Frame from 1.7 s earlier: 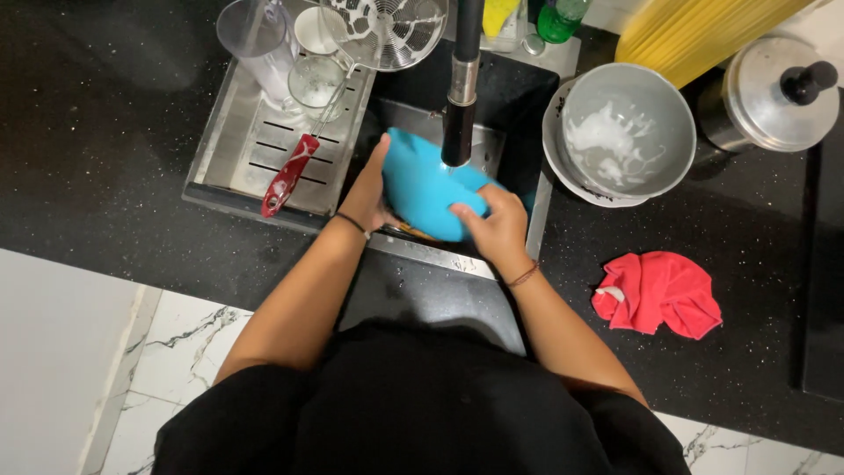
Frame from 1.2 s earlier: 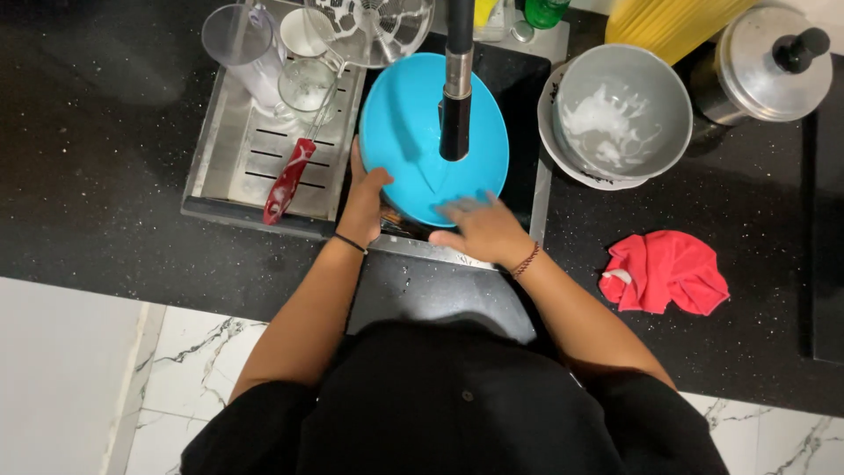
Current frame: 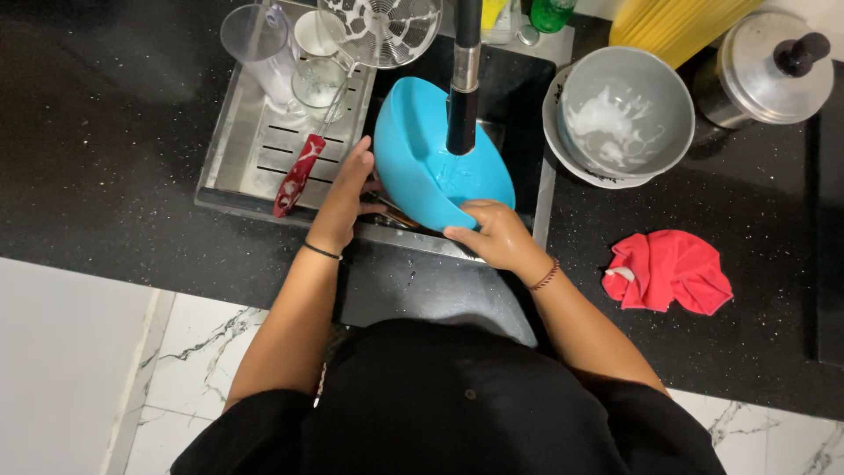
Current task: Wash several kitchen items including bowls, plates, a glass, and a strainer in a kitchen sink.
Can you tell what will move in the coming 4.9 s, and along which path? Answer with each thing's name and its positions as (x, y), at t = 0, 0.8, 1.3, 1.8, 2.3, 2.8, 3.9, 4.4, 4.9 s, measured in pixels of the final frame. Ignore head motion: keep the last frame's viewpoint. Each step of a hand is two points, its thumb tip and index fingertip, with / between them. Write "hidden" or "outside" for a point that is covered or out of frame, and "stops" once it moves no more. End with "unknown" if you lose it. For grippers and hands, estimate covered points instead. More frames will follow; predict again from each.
large blue plastic bowl: (440, 158) (409, 155) (406, 160) (289, 223) (69, 127) (14, 52) (103, 81) stops
grey bowl: (626, 113) (626, 113) (626, 113) (626, 113) (626, 113) (626, 113) (626, 113) (620, 100) (640, 95)
left hand: (366, 157)/(367, 141) (315, 175)/(317, 127) (243, 204)/(267, 139) (108, 257)/(64, 170) (75, 270)/(62, 259) (71, 162)/(57, 161) (131, 194)/(107, 166) (378, 235)/(377, 220) (409, 199)/(410, 174)
right hand: (445, 233)/(452, 228) (439, 220)/(433, 205) (464, 222)/(455, 189) (346, 311)/(355, 296) (111, 261)/(83, 233) (255, 261)/(256, 241) (539, 203)/(560, 171) (582, 168)/(593, 158) (606, 170)/(620, 164)

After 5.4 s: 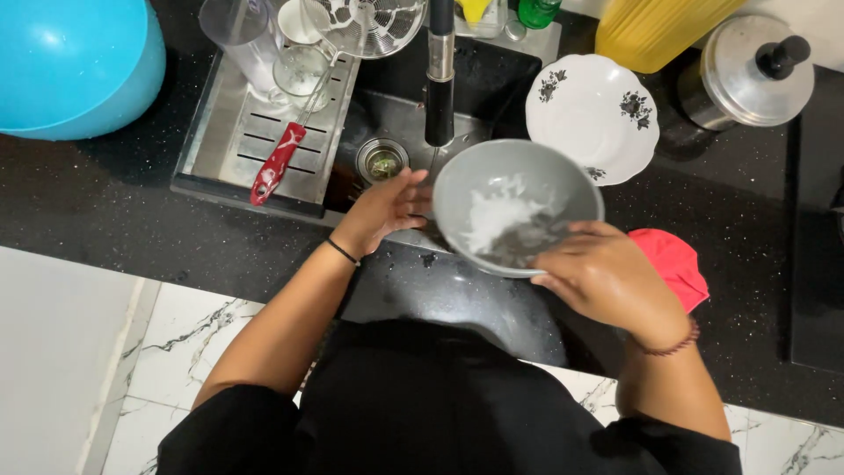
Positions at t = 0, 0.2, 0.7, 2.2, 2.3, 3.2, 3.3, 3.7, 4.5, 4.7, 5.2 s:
grey bowl: (517, 206) (492, 196) (440, 162) (421, 190) (429, 190) (437, 180) (437, 179) (430, 175) (421, 144) (420, 152) (418, 157)
left hand: (404, 171)/(427, 174) (405, 171)/(431, 185) (387, 154)/(404, 154) (396, 157)/(390, 137) (409, 168)/(401, 140) (386, 131)/(394, 139) (385, 130)/(393, 140) (379, 126)/(392, 141) (362, 132)/(380, 139) (370, 132)/(389, 132) (360, 136)/(379, 138)
right hand: (534, 280)/(541, 267) (504, 273)/(510, 260) (454, 231)/(445, 222) (433, 203)/(428, 201) (439, 195)/(430, 192) (492, 160)/(471, 162) (499, 156)/(476, 156) (493, 157)/(480, 148) (425, 194)/(451, 145) (423, 200)/(447, 150) (418, 202)/(451, 145)

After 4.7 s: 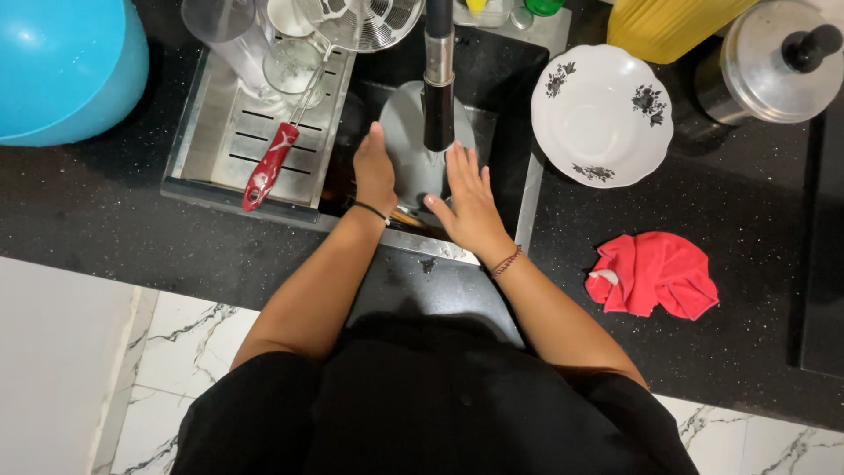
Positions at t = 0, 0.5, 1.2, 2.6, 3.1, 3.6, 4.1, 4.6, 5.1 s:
grey bowl: (425, 145) (423, 151) (434, 164) (446, 159) (439, 141) (419, 126) (428, 133) (453, 128) (486, 121)
left hand: (372, 127)/(392, 125) (362, 130)/(382, 131) (388, 134)/(396, 147) (387, 126)/(401, 145) (395, 147)/(393, 122) (391, 137)/(372, 99) (382, 132)/(399, 140) (381, 131)/(391, 139) (380, 129)/(384, 140)
right hand: (428, 200)/(453, 147) (423, 203)/(458, 143) (460, 172)/(485, 133) (427, 206)/(431, 198) (416, 218)/(418, 196) (410, 223)/(409, 183) (474, 157)/(472, 151) (477, 166)/(516, 113) (466, 175)/(512, 110)

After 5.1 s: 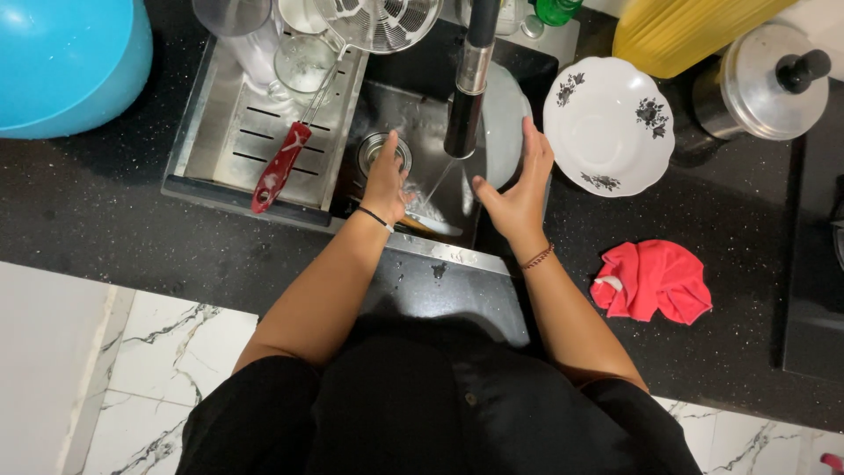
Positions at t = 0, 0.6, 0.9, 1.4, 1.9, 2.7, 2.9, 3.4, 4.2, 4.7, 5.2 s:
grey bowl: (501, 129) (459, 140) (439, 132) (446, 136) (457, 138) (434, 138) (439, 141) (443, 161) (430, 173) (417, 176) (389, 191)
left hand: (391, 134)/(392, 144) (404, 136)/(421, 129) (404, 134)/(395, 102) (411, 133)/(401, 105) (442, 158)/(391, 116) (413, 143)/(399, 109) (412, 140)/(404, 110) (386, 123)/(415, 122) (400, 133)/(399, 101) (376, 166)/(370, 121) (291, 201)/(290, 155)
right hand: (479, 182)/(529, 120) (519, 166)/(494, 157) (463, 190)/(504, 141) (425, 243)/(425, 183) (455, 212)/(436, 190) (457, 214)/(444, 181) (447, 226)/(435, 195) (468, 227)/(457, 219) (448, 231)/(436, 217) (446, 236)/(429, 217) (402, 293)/(410, 282)

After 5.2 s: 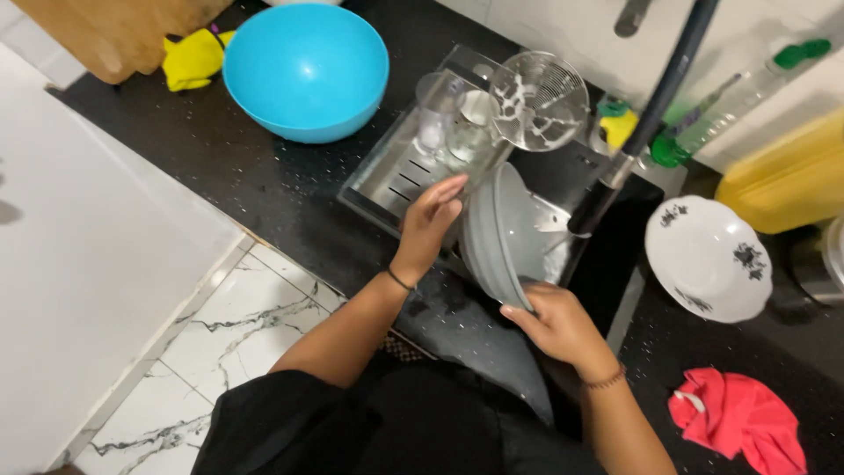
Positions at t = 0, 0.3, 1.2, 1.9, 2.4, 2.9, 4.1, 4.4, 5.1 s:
grey bowl: (504, 237) (463, 147) (311, 76) (306, 67) stops
white plate with black floral pattern: (708, 259) (708, 259) (708, 259) (708, 259) (708, 259) (708, 259) (659, 251) (585, 244) (548, 225)
left hand: (457, 205)/(462, 177) (383, 218)/(390, 202) (256, 200)/(267, 184) (260, 200)/(272, 183) (366, 228)/(375, 212) (512, 270)/(520, 258) (535, 221)/(532, 226) (527, 202)/(551, 226) (513, 207)/(523, 211)
right hand: (506, 310)/(512, 306) (443, 232)/(443, 216) (307, 112)/(308, 103) (297, 104)/(291, 87) (368, 259)/(354, 233) (672, 295)/(695, 276) (709, 280)/(698, 268) (631, 259)/(624, 253) (523, 276)/(531, 233)

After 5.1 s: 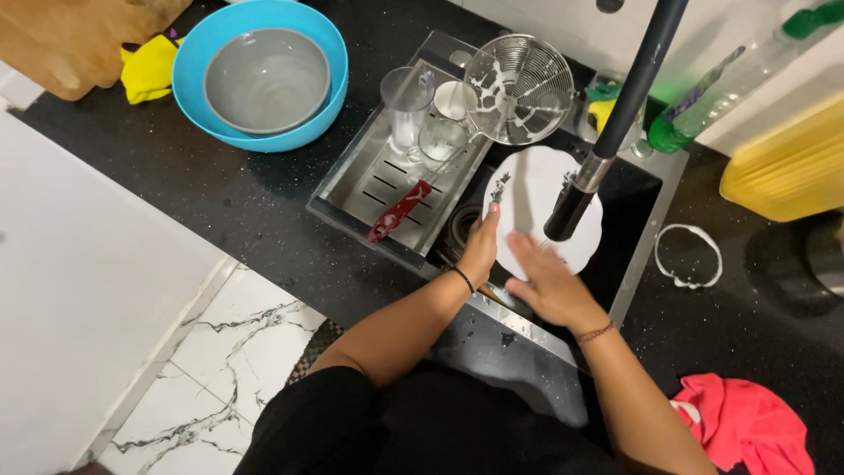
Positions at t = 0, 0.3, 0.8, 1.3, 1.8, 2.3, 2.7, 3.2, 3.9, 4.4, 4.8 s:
white plate with black floral pattern: (543, 214) (540, 215) (540, 216) (539, 218) (538, 219) (562, 227) (572, 238) (562, 230) (546, 221) (546, 228) (549, 236)
left hand: (493, 205)/(507, 207) (489, 203)/(506, 206) (491, 203)/(502, 207) (493, 206)/(503, 208) (486, 206)/(498, 210) (508, 231)/(514, 233) (517, 235)/(517, 231) (512, 230)/(524, 232) (505, 227)/(511, 213) (506, 230)/(510, 216) (510, 229)/(517, 226)
right hand: (504, 283)/(511, 234) (515, 288)/(524, 246) (515, 305)/(512, 256) (515, 295)/(516, 252) (553, 266)/(578, 228) (587, 258)/(574, 251) (612, 263)/(608, 250) (602, 257)/(594, 248) (512, 294)/(513, 248) (517, 280)/(515, 250) (516, 273)/(515, 239)

